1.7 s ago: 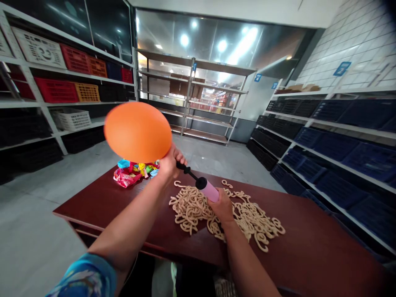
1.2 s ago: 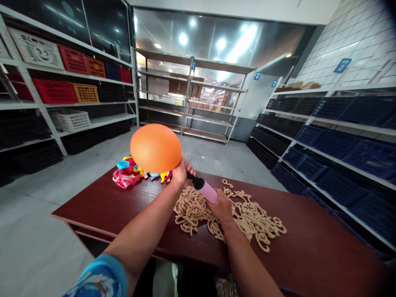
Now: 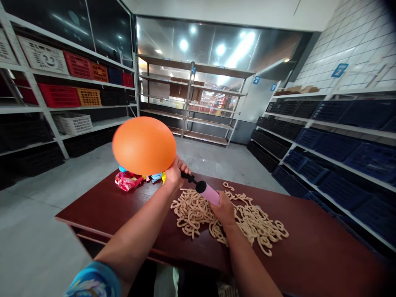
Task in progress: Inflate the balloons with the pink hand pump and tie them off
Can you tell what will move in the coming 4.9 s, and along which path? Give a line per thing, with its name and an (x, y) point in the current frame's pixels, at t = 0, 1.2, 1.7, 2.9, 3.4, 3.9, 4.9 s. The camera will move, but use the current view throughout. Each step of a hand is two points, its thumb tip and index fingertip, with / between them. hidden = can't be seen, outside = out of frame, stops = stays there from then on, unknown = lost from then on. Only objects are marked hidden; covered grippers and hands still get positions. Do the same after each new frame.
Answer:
orange balloon: (144, 146) (109, 127) (154, 153) (107, 122) (155, 155) (110, 125) (125, 133)
left hand: (178, 152)/(176, 167) (160, 138)/(158, 154) (185, 158)/(185, 173) (164, 137)/(160, 153) (185, 161)/(185, 174) (161, 138)/(158, 153) (169, 143)/(167, 156)

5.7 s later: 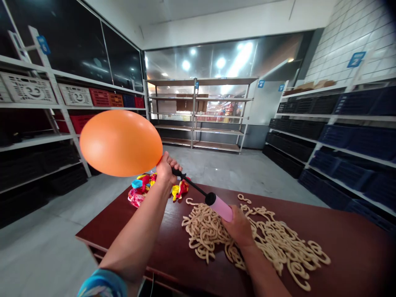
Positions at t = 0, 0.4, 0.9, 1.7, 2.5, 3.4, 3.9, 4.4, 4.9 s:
orange balloon: (121, 144) (159, 168) (118, 145) (117, 139) (126, 143) (122, 144) (161, 165) (114, 147) (150, 169)
left hand: (168, 150)/(166, 164) (192, 174)/(193, 186) (167, 154)/(166, 167) (168, 152)/(165, 165) (172, 156)/(169, 169) (168, 156)/(166, 167) (192, 175)/(193, 186) (167, 154)/(165, 166) (187, 177)/(188, 187)
right hand: (226, 215)/(228, 208) (223, 217)/(226, 212) (225, 215)/(226, 209) (226, 215)/(227, 208) (226, 215)/(227, 208) (227, 215)/(227, 208) (224, 217)/(226, 213) (226, 214)/(228, 208) (215, 218)/(222, 202)

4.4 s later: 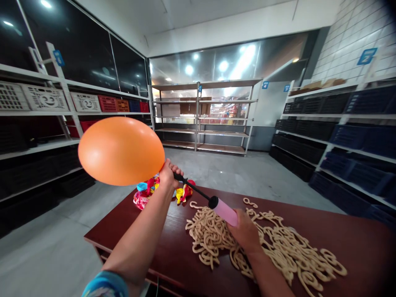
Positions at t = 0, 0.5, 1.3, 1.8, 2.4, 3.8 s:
orange balloon: (121, 151) (155, 172) (170, 169) (203, 172) (241, 171) (168, 182)
pink hand pump: (223, 211) (218, 213) (283, 246) (277, 251) stops
left hand: (171, 157)/(169, 169) (191, 180)/(192, 190) (193, 192)/(191, 199) (209, 208)/(208, 214) (212, 221)/(206, 228) (171, 194)/(172, 200)
right hand: (231, 218)/(233, 212) (219, 222)/(227, 206) (253, 226)/(256, 220) (198, 213)/(196, 212) (209, 214)/(201, 208) (190, 215)/(190, 215)

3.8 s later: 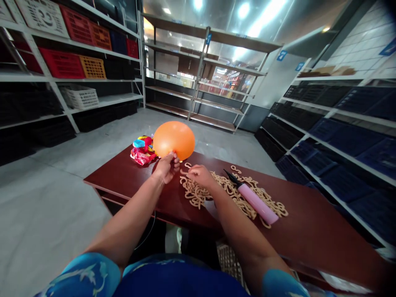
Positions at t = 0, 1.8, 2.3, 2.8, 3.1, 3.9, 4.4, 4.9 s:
orange balloon: (174, 140) (212, 147) (179, 142) (222, 147) (198, 148) (202, 149) stops
right hand: (190, 172)/(189, 172) (188, 156)/(182, 153) (210, 166)/(203, 169) (197, 172)/(195, 171) (202, 175)/(200, 174) (202, 170)/(201, 170) (207, 168)/(207, 170) (205, 171)/(203, 169)

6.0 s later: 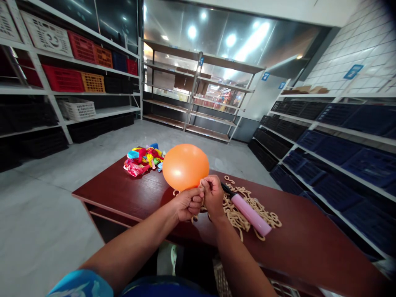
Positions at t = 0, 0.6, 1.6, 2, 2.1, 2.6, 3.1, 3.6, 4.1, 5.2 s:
orange balloon: (186, 167) (184, 163) (201, 153) (213, 151) (212, 153) (212, 153) (212, 153) hidden hidden hidden
pink hand pump: (247, 211) (247, 211) (247, 211) (247, 211) (247, 211) (238, 200) (207, 200) (204, 203) (202, 201) (201, 189)
left hand: (204, 191)/(200, 196) (207, 194)/(203, 200) (174, 169)/(175, 169) (178, 167)/(176, 169) (177, 164)/(175, 165) (170, 168)/(171, 166) (176, 170)/(178, 169) (172, 168)/(174, 166) (177, 171)/(172, 170) (174, 161)/(174, 172)
right hand: (205, 182)/(204, 182) (210, 180)/(209, 180) (224, 163)/(225, 166) (218, 163)/(222, 161) (219, 169)/(222, 165) (242, 210)/(246, 206) (213, 211)/(214, 199) (210, 213)/(211, 200) (207, 210)/(209, 199) (206, 199)/(207, 187)

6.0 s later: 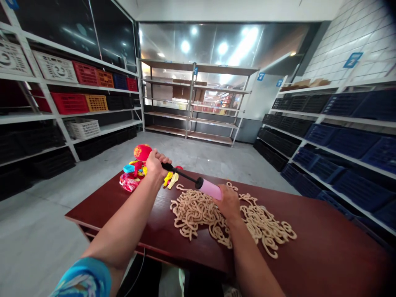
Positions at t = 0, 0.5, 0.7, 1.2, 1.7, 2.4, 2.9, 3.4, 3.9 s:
pink hand pump: (209, 189) (203, 192) (203, 191) (204, 192) (205, 190) (201, 193) (206, 191) (201, 192) (205, 191)
red balloon with gold print: (143, 153) (165, 154) (157, 150) (140, 139) (145, 140) (161, 152) (128, 130) (148, 155) (140, 145)
left hand: (158, 149)/(156, 160) (181, 156)/(178, 169) (176, 150)/(173, 164) (165, 141)/(163, 157) (176, 147)/(169, 156) (187, 159)/(181, 169) (167, 141)/(159, 152) (173, 151)/(174, 166) (169, 147)/(172, 160)
right hand: (216, 196)/(218, 188) (207, 201)/(210, 194) (208, 199)/(211, 191) (208, 200)/(212, 194) (210, 198)/(213, 191) (206, 201)/(210, 194) (211, 199)/(213, 193) stops

